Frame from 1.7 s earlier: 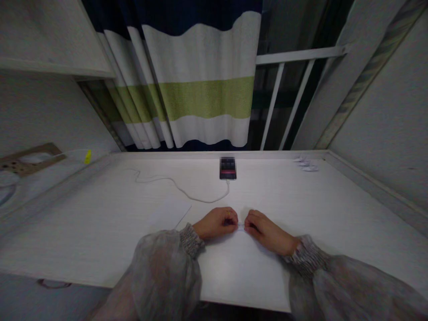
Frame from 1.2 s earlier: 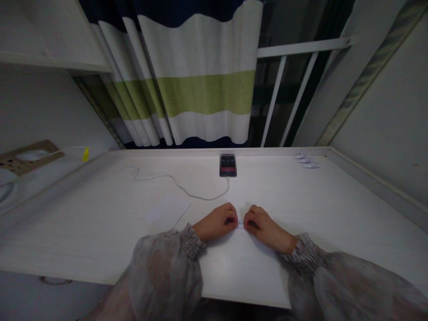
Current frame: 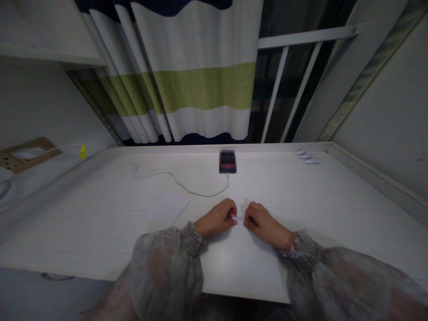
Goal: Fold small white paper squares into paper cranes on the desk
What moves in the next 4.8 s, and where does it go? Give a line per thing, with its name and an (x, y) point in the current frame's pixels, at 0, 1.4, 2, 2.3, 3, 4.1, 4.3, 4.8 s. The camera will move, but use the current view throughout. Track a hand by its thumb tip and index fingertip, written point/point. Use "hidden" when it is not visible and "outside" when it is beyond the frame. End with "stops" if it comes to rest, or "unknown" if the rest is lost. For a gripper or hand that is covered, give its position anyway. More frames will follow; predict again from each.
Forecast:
right hand: (246, 222)/(246, 225) (251, 234)/(241, 233) (245, 223)/(245, 226) (246, 223)/(245, 226) (247, 224)/(245, 225) (246, 222)/(246, 219) (245, 222)/(246, 219) (241, 222)/(245, 219)

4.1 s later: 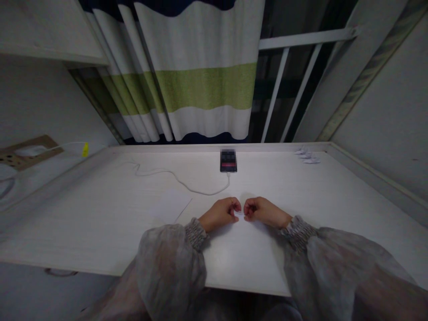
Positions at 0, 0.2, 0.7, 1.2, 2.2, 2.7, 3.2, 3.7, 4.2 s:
partly folded white paper crane: (241, 215) (241, 214) (240, 214) (241, 214) (242, 218) (246, 215) (251, 194) (254, 200) (248, 195)
left hand: (236, 221)/(240, 213) (236, 221)/(240, 213) (236, 220)/(240, 213) (235, 220)/(239, 214) (239, 221)/(239, 220) (245, 219)/(241, 214) (255, 197)/(247, 198) (254, 198)/(252, 198) (249, 199)/(245, 195)
right hand: (247, 219)/(247, 216) (246, 219)/(246, 216) (241, 219)/(245, 216) (249, 220)/(247, 216) (249, 218)/(244, 221) (251, 218)/(249, 214) (255, 192)/(255, 194) (257, 191)/(256, 187) (250, 199)/(247, 196)

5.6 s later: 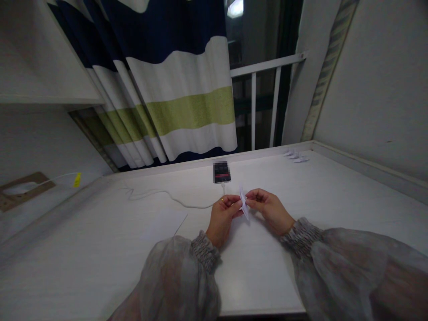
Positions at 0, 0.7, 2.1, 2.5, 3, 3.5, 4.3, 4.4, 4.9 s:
left hand: (243, 202)/(241, 199) (244, 203)/(236, 196) (241, 203)/(240, 207) (242, 206)/(244, 212) (242, 206)/(244, 213) (240, 203)/(246, 208) (244, 203)/(240, 201) stops
right hand: (244, 201)/(247, 198) (243, 201)/(250, 202) (243, 203)/(246, 207) (245, 206)/(246, 209) (245, 207)/(245, 211) (244, 206)/(244, 206) (244, 201)/(247, 203) (244, 202)/(247, 204) (242, 206)/(246, 209)

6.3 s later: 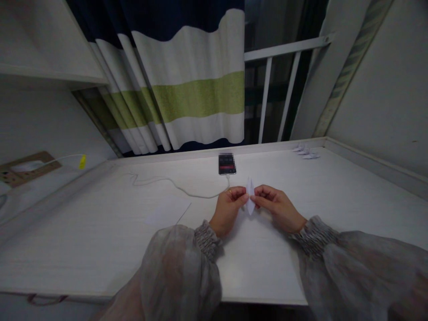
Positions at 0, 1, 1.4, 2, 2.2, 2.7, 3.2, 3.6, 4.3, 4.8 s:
partly folded white paper crane: (250, 197) (250, 200) (250, 201) (249, 202) (249, 202) (248, 202) (249, 204) stops
left hand: (253, 196)/(252, 195) (254, 197)/(249, 198) (256, 196)/(251, 197) (252, 196)/(248, 199) (251, 197)/(249, 199) (251, 194)/(249, 198) (256, 199)/(251, 202) (255, 199)/(251, 203) (256, 200)/(254, 206) (257, 200)/(259, 203)
right hand: (251, 197)/(254, 199) (249, 196)/(252, 201) (248, 196)/(252, 203) (249, 197)/(252, 202) (249, 197)/(251, 202) (249, 199)/(248, 203) (251, 195)/(251, 193) (252, 194)/(249, 194) (254, 190)/(253, 192) (257, 187)/(258, 194)

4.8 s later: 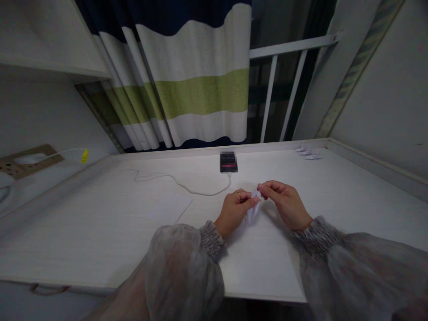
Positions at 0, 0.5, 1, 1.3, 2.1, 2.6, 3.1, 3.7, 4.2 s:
left hand: (259, 199)/(260, 202) (259, 200)/(260, 204) (260, 200)/(259, 203) (261, 201)/(261, 203) (252, 192)/(253, 194) (252, 193)/(244, 190) (249, 193)/(251, 188) (256, 199)/(253, 191) (255, 195)/(252, 193)
right hand: (259, 186)/(260, 193) (256, 193)/(258, 198) (257, 190)/(256, 194) (258, 189)/(259, 195) (251, 197)/(254, 200) (255, 196)/(255, 193) (259, 200)/(253, 195) (258, 193)/(257, 195) (255, 195)/(256, 195)

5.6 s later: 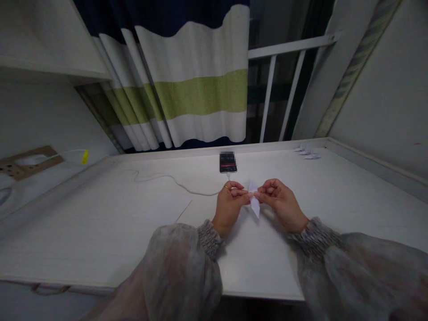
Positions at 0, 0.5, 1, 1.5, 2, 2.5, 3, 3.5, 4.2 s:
partly folded white paper crane: (254, 200) (253, 202) (248, 203) (250, 208) (250, 206) (249, 204) (253, 205) (254, 206) (251, 198)
left hand: (255, 194)/(242, 189) (254, 193)/(252, 192) (251, 192)/(250, 195) (252, 191)/(251, 198) (249, 190)/(246, 198) (250, 190)/(246, 199) (248, 188)/(250, 197) (247, 187)/(249, 194) (256, 193)/(253, 199)
right hand: (254, 195)/(264, 189) (251, 196)/(263, 189) (247, 200)/(252, 206) (248, 203)/(256, 209) (246, 204)/(245, 208) (245, 205)/(246, 210) (247, 205)/(253, 212) (248, 206)/(252, 212) (256, 199)/(257, 199)

